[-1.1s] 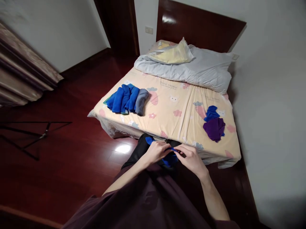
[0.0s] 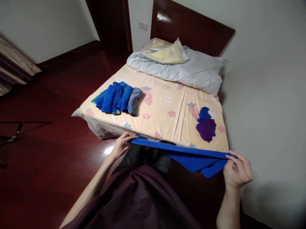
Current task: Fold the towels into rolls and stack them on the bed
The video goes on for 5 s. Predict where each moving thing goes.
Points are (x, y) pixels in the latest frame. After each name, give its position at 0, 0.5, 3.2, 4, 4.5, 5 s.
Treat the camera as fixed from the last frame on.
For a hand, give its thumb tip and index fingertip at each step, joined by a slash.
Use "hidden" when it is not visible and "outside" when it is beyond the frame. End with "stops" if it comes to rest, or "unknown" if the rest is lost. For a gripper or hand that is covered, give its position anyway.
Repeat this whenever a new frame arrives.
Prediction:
long blue towel: (186, 157) (140, 155) (169, 120) stops
purple towel: (207, 130) (207, 130) (207, 130) (208, 125) (212, 124) (211, 124)
left hand: (130, 141)/(137, 138) (88, 136)/(88, 135) (132, 123)/(134, 124) (153, 125)/(155, 120) (150, 119)/(152, 117) (141, 104)/(140, 104)
right hand: (234, 157)/(225, 155) (184, 178)/(185, 179) (198, 141)/(197, 140) (203, 131)/(202, 129) (203, 126)/(205, 124) (199, 123)/(199, 125)

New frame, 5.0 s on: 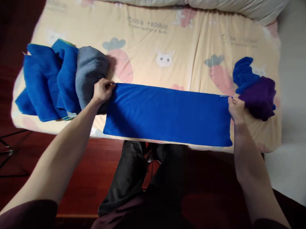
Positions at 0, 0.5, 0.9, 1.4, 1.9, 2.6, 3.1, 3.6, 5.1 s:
left hand: (114, 85)/(113, 84) (115, 84)/(112, 78) (129, 91)/(124, 81) (125, 119)/(120, 105) (119, 124)/(114, 112) (140, 97)/(134, 86) (128, 91)/(119, 81) (176, 108)/(182, 101) unknown
right hand: (229, 99)/(231, 105) (230, 95)/(233, 93) (210, 101)/(215, 94) (205, 126)/(210, 116) (220, 129)/(226, 122) (184, 104)/(189, 95) (220, 101)/(230, 95) (165, 145)/(164, 141) (169, 137)/(166, 138)

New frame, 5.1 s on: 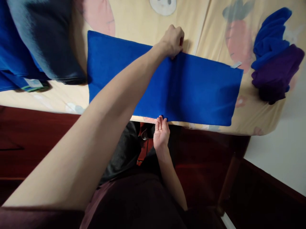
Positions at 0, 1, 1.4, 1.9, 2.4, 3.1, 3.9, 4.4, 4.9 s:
long blue towel: (168, 84) hidden hidden hidden (104, 136) (148, 75) (149, 83) (149, 92) (153, 87)

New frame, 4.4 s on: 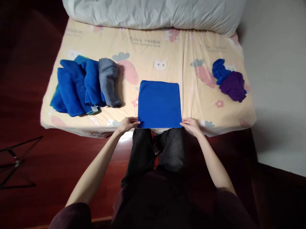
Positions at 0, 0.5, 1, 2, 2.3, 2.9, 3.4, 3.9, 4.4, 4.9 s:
right hand: (179, 124)/(182, 122) (175, 86)/(178, 87) (175, 80)/(177, 84) (161, 90)/(161, 83) (165, 89)/(168, 82) (177, 106)/(179, 103) (179, 120)/(180, 122) (180, 123)/(181, 126) (162, 114)/(164, 106) (177, 123)/(179, 116)

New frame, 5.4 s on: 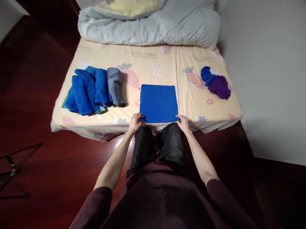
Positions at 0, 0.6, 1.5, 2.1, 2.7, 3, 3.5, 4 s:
left hand: (142, 121)/(145, 118) (141, 115)/(140, 117) (141, 116)/(139, 118) (141, 116)/(140, 118) (141, 117)/(139, 117) (142, 116)/(138, 115) (152, 123)/(149, 113) (145, 123)/(147, 113)
right hand: (179, 121)/(175, 116) (176, 114)/(177, 114) (177, 112)/(177, 116) (176, 111)/(176, 113) (177, 111)/(177, 115) (177, 111)/(177, 113) (170, 120)/(169, 113) (175, 119)/(171, 113)

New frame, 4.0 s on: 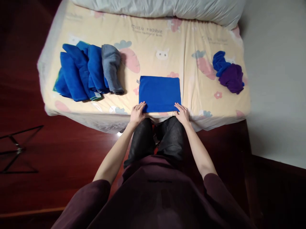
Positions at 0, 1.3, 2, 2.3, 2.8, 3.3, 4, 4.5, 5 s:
left hand: (144, 114)/(148, 104) (141, 105)/(141, 104) (139, 105)/(136, 107) (140, 104)/(137, 107) (139, 102)/(137, 107) (140, 103)/(137, 105) (141, 104)/(142, 101) (147, 110)/(144, 100) (144, 106)/(144, 98)
right hand: (177, 112)/(173, 105) (180, 107)/(178, 104) (179, 103)/(183, 109) (179, 104)/(182, 109) (179, 104)/(180, 106) (178, 104)/(180, 105) (178, 106)/(176, 103) (175, 110)/(174, 102) (180, 107)/(175, 100)

